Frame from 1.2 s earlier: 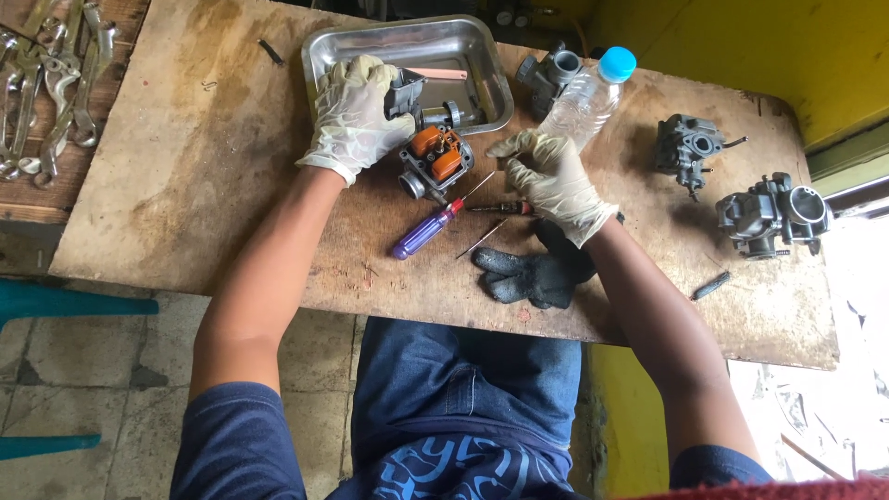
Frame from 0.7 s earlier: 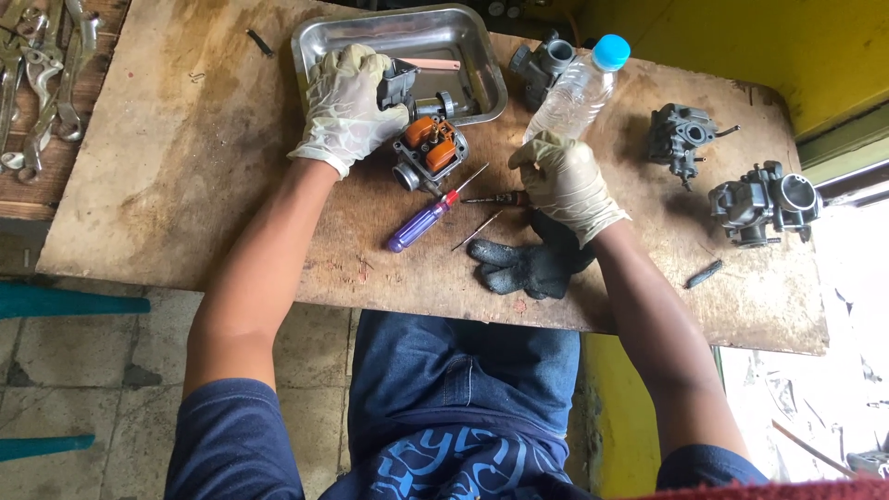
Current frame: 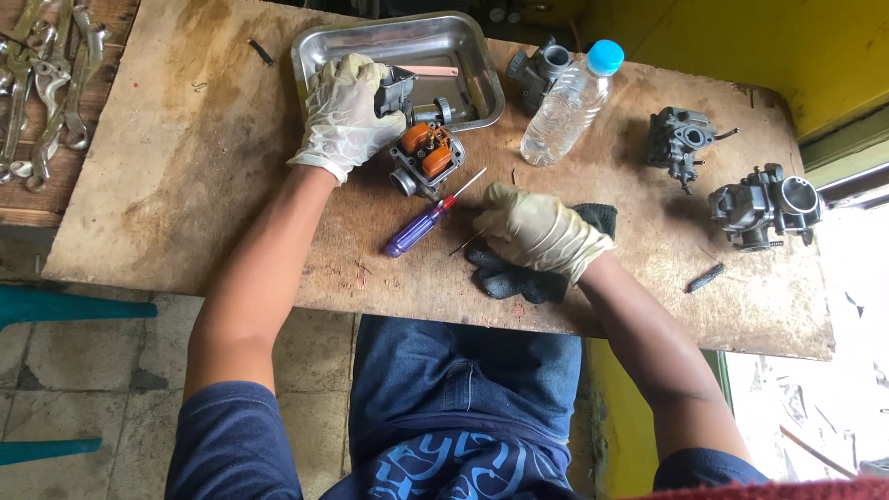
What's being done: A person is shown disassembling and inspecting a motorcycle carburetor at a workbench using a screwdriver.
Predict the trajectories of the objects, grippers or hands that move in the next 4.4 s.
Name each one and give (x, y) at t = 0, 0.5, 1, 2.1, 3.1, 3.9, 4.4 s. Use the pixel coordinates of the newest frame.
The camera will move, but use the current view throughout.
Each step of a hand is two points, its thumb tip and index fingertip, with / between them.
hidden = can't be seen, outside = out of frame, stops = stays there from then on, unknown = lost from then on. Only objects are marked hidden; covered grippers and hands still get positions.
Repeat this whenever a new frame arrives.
thin metal needle: (468, 242) hidden hidden (492, 178) (486, 176) (469, 158) (459, 148)
left hand: (400, 120)/(380, 80) (403, 87)/(407, 71) (430, 106)/(437, 98) (438, 119)/(443, 120) (436, 126)/(443, 123) (431, 123)/(442, 123) (440, 127)/(440, 127)
right hand: (485, 234)/(476, 225) (498, 196)/(495, 195) (486, 175)/(482, 168) (482, 164)/(478, 157) (477, 162)/(472, 158) (474, 159)/(466, 147) (470, 158)/(464, 151)

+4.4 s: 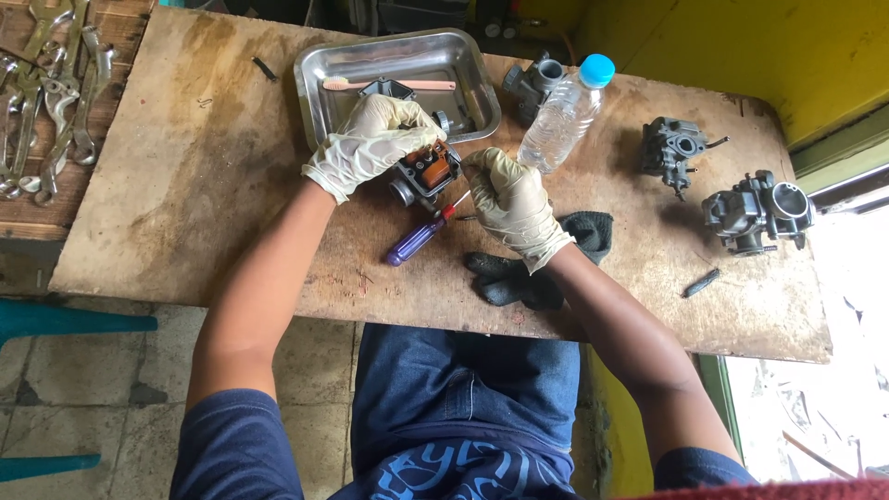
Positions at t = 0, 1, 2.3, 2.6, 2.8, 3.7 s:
left hand: (438, 139)/(438, 139) (439, 133)/(443, 134) (455, 124)/(461, 130) (456, 128)/(463, 137) (455, 131)/(462, 138) (448, 126)/(454, 137)
right hand: (468, 168)/(462, 162) (479, 163)/(473, 161) (444, 164)/(441, 160) (449, 169)/(451, 167) (448, 167)/(452, 167) (470, 129)/(471, 121)

